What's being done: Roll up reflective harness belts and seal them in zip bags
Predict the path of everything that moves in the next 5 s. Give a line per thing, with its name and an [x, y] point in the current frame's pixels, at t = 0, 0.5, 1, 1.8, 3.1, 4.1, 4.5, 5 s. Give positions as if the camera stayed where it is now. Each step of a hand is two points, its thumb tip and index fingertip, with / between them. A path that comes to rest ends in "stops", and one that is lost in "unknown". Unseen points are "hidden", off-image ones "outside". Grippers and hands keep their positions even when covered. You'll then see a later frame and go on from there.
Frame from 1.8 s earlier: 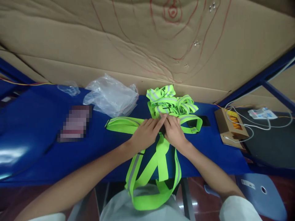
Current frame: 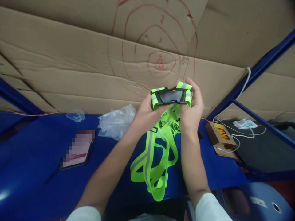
neon green reflective harness belt with black buckle: [160, 135] [151, 138] [154, 126] [165, 119] [161, 137] [156, 131] [161, 128] [161, 128]
left hand: [172, 103]/[167, 91] [163, 97]/[153, 89] [158, 126]/[158, 99] [169, 103]/[168, 103] [168, 107]/[169, 105] [163, 107]/[164, 105] [169, 121]/[174, 116] [157, 97]/[174, 111]
right hand: [176, 92]/[186, 74] [182, 126]/[161, 100] [183, 102]/[166, 99] [179, 100]/[173, 98] [168, 102]/[168, 100] [167, 104]/[163, 95] [172, 99]/[173, 93] [174, 98]/[175, 87]

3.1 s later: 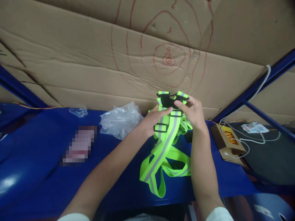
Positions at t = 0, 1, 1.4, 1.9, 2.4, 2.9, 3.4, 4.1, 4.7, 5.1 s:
neon green reflective harness belt with black buckle: [166, 140] [160, 133] [167, 131] [167, 131] [153, 122] [146, 132] [152, 127] [170, 111] [154, 117] [161, 112]
left hand: [176, 107]/[175, 105] [169, 108]/[171, 104] [176, 123]/[181, 118] [166, 96]/[182, 113] [152, 90]/[170, 105] [149, 114]/[168, 111] [149, 119]/[156, 92] [176, 121]/[178, 105] [157, 100]/[152, 82] [166, 105]/[156, 84]
right hand: [175, 102]/[175, 99] [174, 105]/[170, 94] [180, 99]/[181, 92] [184, 98]/[185, 85] [168, 104]/[172, 90] [169, 129]/[164, 112] [157, 117]/[158, 103] [180, 99]/[175, 95] [169, 114]/[159, 104] [165, 107]/[168, 94]

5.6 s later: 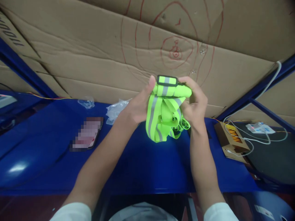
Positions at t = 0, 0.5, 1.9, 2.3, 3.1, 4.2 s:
neon green reflective harness belt with black buckle: [167, 103] [165, 100] [181, 91] [172, 101] [179, 108] [175, 135]
left hand: [164, 79]/[175, 89] [165, 108]/[165, 82] [179, 109]/[183, 103] [166, 77]/[177, 91] unknown
right hand: [177, 94]/[175, 80] [167, 105]/[172, 81] [181, 91]/[195, 67] [177, 104]/[175, 87] [176, 116]/[183, 100] [176, 137]/[175, 128]

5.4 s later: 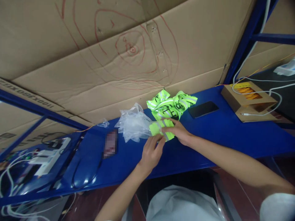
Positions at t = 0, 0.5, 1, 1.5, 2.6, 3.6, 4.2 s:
neon green reflective harness belt with black buckle: [162, 129] [165, 124] [164, 122] [157, 130] [146, 130] [145, 135] [147, 138]
clear plastic zip bag: [144, 128] [144, 121] [144, 121] [141, 133] [142, 128] [143, 131] [143, 138]
left hand: [159, 140]/[165, 137] [158, 134]/[158, 133] [157, 136]/[155, 133] [151, 131]/[150, 126] [149, 129]/[150, 124] [148, 140]/[148, 132] [154, 136]/[148, 132]
right hand: [161, 130]/[161, 120] [163, 123]/[165, 116] [163, 120]/[164, 116] [159, 131]/[162, 117] [155, 137]/[158, 127] [151, 141]/[151, 141] [155, 140]/[155, 140]

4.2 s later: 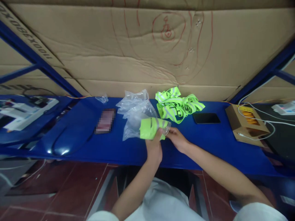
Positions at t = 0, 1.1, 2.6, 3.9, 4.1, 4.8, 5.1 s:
neon green reflective harness belt with black buckle: [153, 129] [154, 122] [156, 140] [152, 148] [152, 147] [153, 141] [154, 140]
clear plastic zip bag: [145, 128] [156, 124] [157, 141] [156, 149] [156, 149] [154, 144] [154, 143]
left hand: [161, 129]/[154, 123] [167, 130]/[167, 128] [154, 121]/[158, 122] [166, 130]/[166, 138] [164, 128]/[167, 132] [161, 124]/[163, 127] [162, 123]/[163, 127]
right hand: [161, 133]/[158, 133] [165, 129]/[162, 131] [167, 123]/[169, 124] [167, 126]/[167, 130] [169, 121]/[167, 126] [166, 126]/[167, 127] [166, 126]/[167, 127]

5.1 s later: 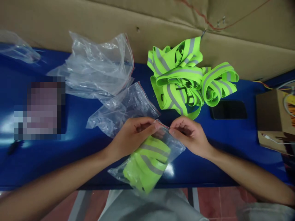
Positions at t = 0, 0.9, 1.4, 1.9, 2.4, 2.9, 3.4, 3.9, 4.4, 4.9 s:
left hand: [163, 125]/[164, 129] [157, 121]/[157, 125] [161, 128]/[159, 128] [165, 134]/[161, 132] [165, 139]/[162, 136] [163, 138]/[160, 134] [161, 131]/[159, 130] [160, 127]/[157, 127] [160, 128]/[158, 128] [162, 130]/[159, 130]
right hand: [170, 131]/[171, 131] [167, 134]/[169, 133] [167, 136]/[169, 136] [167, 139]/[168, 138] [166, 139]/[169, 139] [169, 138]/[171, 137] [173, 135]/[180, 137] [178, 129]/[183, 132] [177, 129]/[180, 131] [176, 132]/[180, 134]

